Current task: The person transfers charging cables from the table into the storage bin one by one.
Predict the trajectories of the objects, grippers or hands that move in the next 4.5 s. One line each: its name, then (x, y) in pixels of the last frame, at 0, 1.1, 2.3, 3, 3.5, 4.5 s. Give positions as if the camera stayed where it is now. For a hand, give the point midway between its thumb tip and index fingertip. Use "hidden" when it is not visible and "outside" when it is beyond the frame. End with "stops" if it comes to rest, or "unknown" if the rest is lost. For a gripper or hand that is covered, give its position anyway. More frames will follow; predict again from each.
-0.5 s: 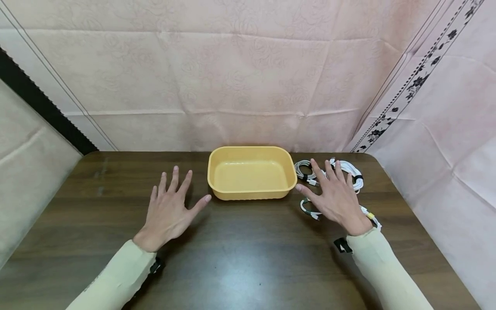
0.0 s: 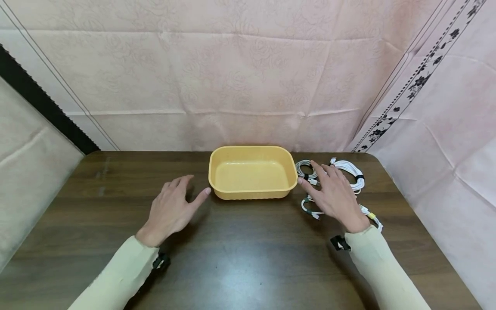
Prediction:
left hand: (197, 182) (205, 167) (211, 168) stops
right hand: (305, 170) (301, 174) (302, 178) (309, 183) (308, 186) (305, 194)

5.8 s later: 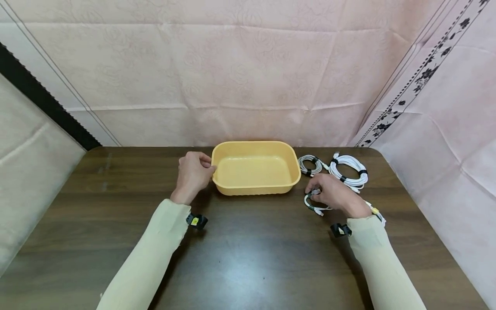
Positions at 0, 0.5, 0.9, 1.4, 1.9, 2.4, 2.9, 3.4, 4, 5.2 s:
small white coiled charging cable with green tie: (316, 202) (315, 203) (310, 204) (308, 202) (307, 201) (308, 200) (312, 199) (314, 198) (316, 194) (316, 188)
right hand: (309, 196) (309, 195) (308, 196) (308, 195) (307, 194) (309, 193) (312, 191) (314, 189) (315, 186) (316, 180)

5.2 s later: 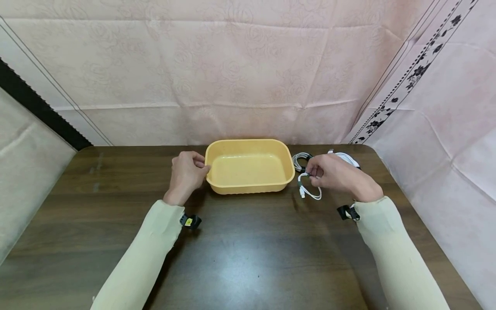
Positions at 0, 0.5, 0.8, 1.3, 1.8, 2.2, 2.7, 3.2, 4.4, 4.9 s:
small white coiled charging cable with green tie: (309, 186) (307, 184) (307, 181) (305, 178) (304, 175) (302, 174) (300, 171) (297, 169) (293, 164) (289, 163)
right hand: (310, 178) (308, 176) (307, 174) (305, 171) (303, 167) (302, 166) (300, 164) (296, 161) (293, 157) (289, 156)

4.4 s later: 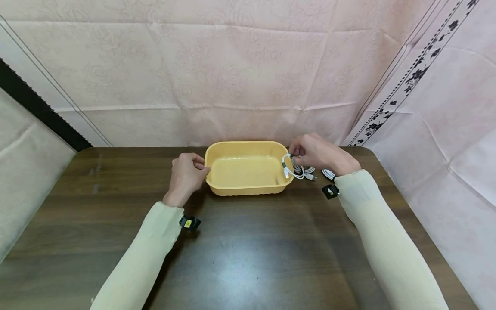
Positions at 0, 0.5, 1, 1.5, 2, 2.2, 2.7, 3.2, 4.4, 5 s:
small white coiled charging cable with green tie: (292, 166) (289, 165) (286, 166) (282, 166) (281, 167) (281, 167) (279, 168) (277, 169) (274, 174) (273, 175)
right hand: (293, 158) (289, 158) (287, 157) (283, 158) (281, 158) (281, 159) (280, 159) (279, 161) (277, 165) (274, 169)

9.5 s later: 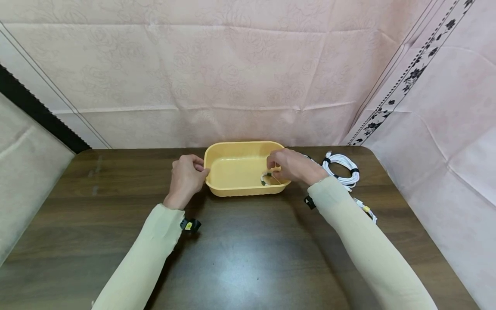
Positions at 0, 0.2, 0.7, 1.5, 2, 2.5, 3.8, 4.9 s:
right hand: (270, 173) (270, 172) (272, 172) (273, 171) (278, 171) (284, 171) (295, 175) (306, 178)

